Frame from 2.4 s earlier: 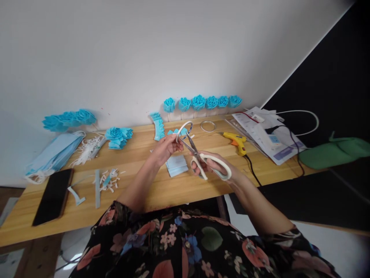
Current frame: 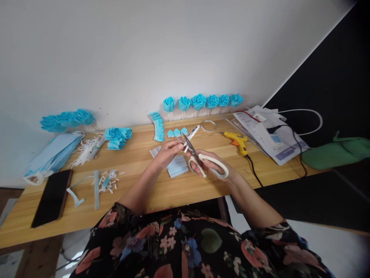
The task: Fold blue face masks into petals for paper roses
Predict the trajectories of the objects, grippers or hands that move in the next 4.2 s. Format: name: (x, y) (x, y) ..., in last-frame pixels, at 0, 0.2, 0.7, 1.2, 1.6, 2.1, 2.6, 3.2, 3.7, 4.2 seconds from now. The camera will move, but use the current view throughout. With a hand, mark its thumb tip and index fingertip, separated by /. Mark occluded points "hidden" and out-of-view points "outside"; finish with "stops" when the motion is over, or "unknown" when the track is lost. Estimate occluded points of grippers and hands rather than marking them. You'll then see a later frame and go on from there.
thin white tape roll: (192, 134) (193, 133) (194, 138) (184, 134) (183, 133) (189, 136) (192, 137) (182, 132) (183, 134) (184, 136)
left hand: (184, 145)/(187, 149) (184, 146)/(188, 148) (183, 144)/(184, 150) (178, 139)/(179, 147) (180, 137)/(184, 143) (184, 143)/(184, 149) (185, 142)/(189, 148) (177, 138)/(172, 148) (179, 138)/(175, 152) (180, 139)/(180, 153)
right hand: (204, 161)/(189, 158) (205, 160)/(189, 158) (201, 172)/(186, 165) (207, 168)/(192, 159) (203, 165)/(189, 159) (197, 160)/(185, 155) (196, 162)/(185, 157) (207, 166)/(195, 157) (205, 164)/(192, 161) (204, 166)/(192, 162)

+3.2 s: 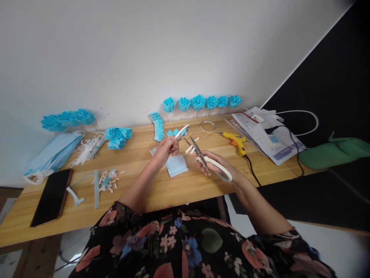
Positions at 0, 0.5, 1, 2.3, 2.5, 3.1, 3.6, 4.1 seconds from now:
white-handled scissors: (206, 159) (202, 159) (201, 160) (194, 165) (200, 163) (205, 163) (200, 159) (202, 159)
thin white tape roll: (182, 132) (183, 134) (184, 135) (189, 135) (187, 133) (187, 136) (188, 138) (191, 138)
left hand: (177, 138)/(172, 148) (179, 138)/(175, 151) (180, 139)/(180, 152) (184, 143)/(187, 147) (181, 140)/(180, 147) (178, 136)/(180, 150) (180, 140)/(184, 150) (181, 143)/(184, 151)
right hand: (206, 165)/(195, 157) (204, 163)/(192, 160) (203, 165)/(191, 162) (192, 171)/(183, 164) (197, 171)/(189, 160) (207, 167)/(194, 163) (202, 162)/(191, 161) (203, 161)/(191, 161)

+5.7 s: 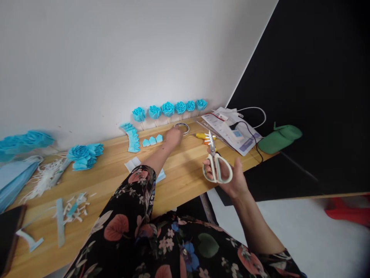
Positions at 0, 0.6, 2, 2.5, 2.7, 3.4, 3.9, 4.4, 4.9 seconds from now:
white-handled scissors: (214, 158) (180, 173) (172, 159) (168, 164) stops
blue and white mask piece: (133, 164) (133, 164) (133, 164) (133, 164) (133, 164) (133, 164) (137, 161) (143, 153) (138, 152)
right hand: (231, 156)/(211, 155) (191, 162)/(183, 165) (187, 153)/(186, 155) (187, 153)/(186, 154) (188, 152)/(187, 154) (193, 148)/(193, 151) (179, 150)/(176, 151) (149, 146)/(151, 148) (155, 140)/(151, 136)

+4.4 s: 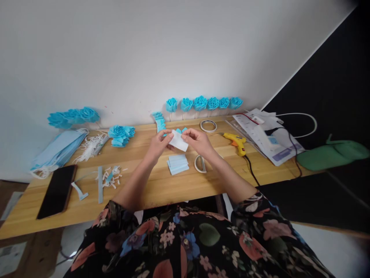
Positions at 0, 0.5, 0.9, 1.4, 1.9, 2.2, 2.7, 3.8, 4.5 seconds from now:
left hand: (176, 134)/(173, 136) (174, 140)/(173, 143) (173, 139)/(172, 142) (175, 141)/(175, 145) (178, 146)/(175, 141) (175, 145)/(174, 139) (175, 143)/(174, 134) (174, 141)/(173, 146) (174, 141)/(172, 149)
right hand: (181, 137)/(182, 138) (187, 132)/(182, 128) (182, 142)/(180, 138) (181, 143)/(181, 143) (182, 141)/(182, 142) (181, 141)/(180, 133) (180, 146)/(176, 137) (182, 146)/(175, 144) (179, 146)/(178, 148)

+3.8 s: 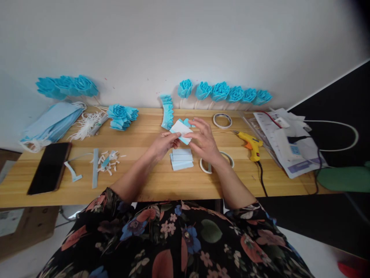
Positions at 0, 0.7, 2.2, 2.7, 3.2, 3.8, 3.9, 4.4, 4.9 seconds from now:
right hand: (190, 140)/(183, 137) (186, 140)/(185, 142) (188, 141)/(182, 138) (188, 138)/(187, 139) (188, 140)/(188, 139) (186, 142)/(183, 143) (185, 143)/(183, 143) (186, 138)/(187, 139) (188, 137)/(187, 124)

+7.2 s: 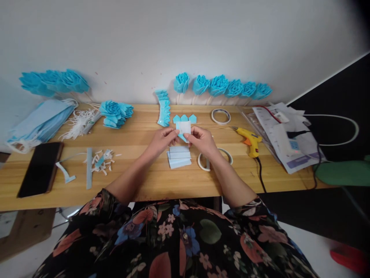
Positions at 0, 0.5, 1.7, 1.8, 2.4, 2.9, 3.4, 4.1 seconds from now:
blue and white mask piece: (183, 130) (182, 130) (180, 130) (181, 131) (183, 131) (185, 141) (182, 141) (179, 142)
right hand: (182, 135)/(189, 139) (183, 134)/(189, 140) (182, 135)/(188, 140) (183, 135)/(190, 140) (184, 133)/(187, 137) (186, 134)/(186, 133) (188, 137)/(184, 137) (185, 138)/(180, 137)

